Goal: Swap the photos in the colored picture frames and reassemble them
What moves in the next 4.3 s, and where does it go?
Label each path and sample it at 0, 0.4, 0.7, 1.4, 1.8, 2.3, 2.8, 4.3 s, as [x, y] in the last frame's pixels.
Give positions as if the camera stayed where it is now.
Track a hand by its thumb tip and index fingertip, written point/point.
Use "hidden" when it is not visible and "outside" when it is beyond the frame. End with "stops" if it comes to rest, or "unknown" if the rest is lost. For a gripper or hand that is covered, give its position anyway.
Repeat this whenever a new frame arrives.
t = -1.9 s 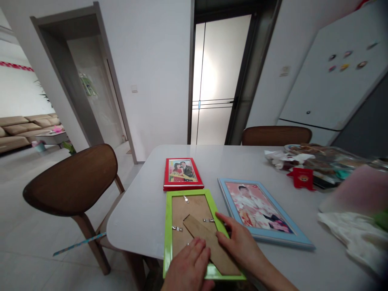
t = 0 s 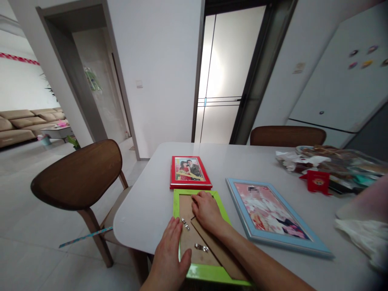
brown backing board with stand: [201, 230] [203, 231] [203, 230] [190, 227] [187, 231] [147, 224] [139, 226] [139, 226]
photo of a girl in a yellow dress: hidden hidden hidden [211, 206] [211, 206] [201, 228] [205, 229] [170, 228]
left hand: [183, 251]/[183, 224] [182, 250]/[182, 224] [182, 250]/[181, 224] [180, 225]/[177, 213] [178, 226]/[178, 223] [140, 221]/[142, 221] [170, 240]/[170, 220] [150, 249]/[150, 233]
right hand: [194, 202]/[191, 199] [193, 204]/[187, 200] [203, 221]/[201, 214] [207, 238]/[199, 219] [211, 224]/[203, 219] [213, 239]/[207, 235] [227, 225]/[223, 209] [226, 222]/[220, 208]

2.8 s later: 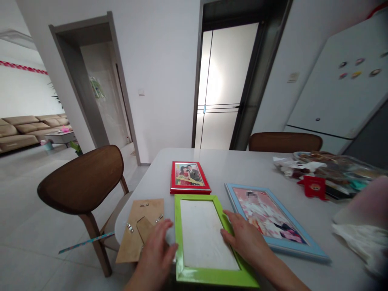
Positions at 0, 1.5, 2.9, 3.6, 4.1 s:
brown backing board with stand: [143, 229] [143, 229] [143, 229] [146, 229] [155, 226]
photo of a girl in a yellow dress: [204, 233] [170, 232] [208, 231] stops
left hand: [170, 243]/[170, 223] [151, 252]/[151, 236] [195, 271]/[199, 242] [134, 262]/[142, 232] [146, 252]/[148, 230]
right hand: [225, 228]/[221, 213] [224, 226]/[218, 212] [217, 216]/[209, 207] [190, 232]/[188, 220] [176, 262]/[167, 233]

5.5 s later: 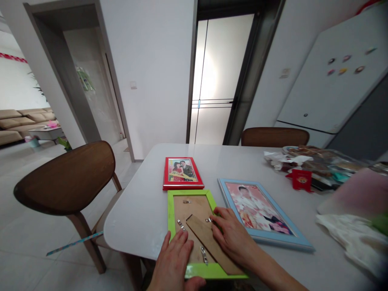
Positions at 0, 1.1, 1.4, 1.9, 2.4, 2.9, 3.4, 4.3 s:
green picture frame: [196, 229] [196, 229] [196, 229] [195, 230] [196, 229] [199, 232] [244, 212] [257, 203]
brown backing board with stand: [196, 229] [196, 229] [196, 228] [195, 228] [195, 230] [200, 233] [242, 210] hidden
left hand: [199, 281]/[196, 245] [198, 289]/[193, 266] [195, 287]/[192, 267] [196, 286]/[192, 269] [193, 287]/[193, 265] [201, 290]/[203, 261] [251, 264]/[229, 237] [242, 236]/[240, 208]
right hand: [215, 223]/[208, 220] [208, 261]/[197, 258] [189, 230]/[181, 228] [185, 224]/[178, 221] [188, 196]/[190, 198] [206, 199]/[203, 200] [232, 221]/[216, 220] [279, 203]/[272, 197]

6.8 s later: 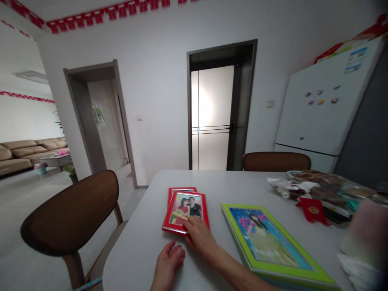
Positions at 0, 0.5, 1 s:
red frame with couple portrait: [187, 211] [200, 251] [198, 277]
right hand: [189, 234]/[182, 224] [217, 246]/[205, 229] [225, 278]/[214, 251]

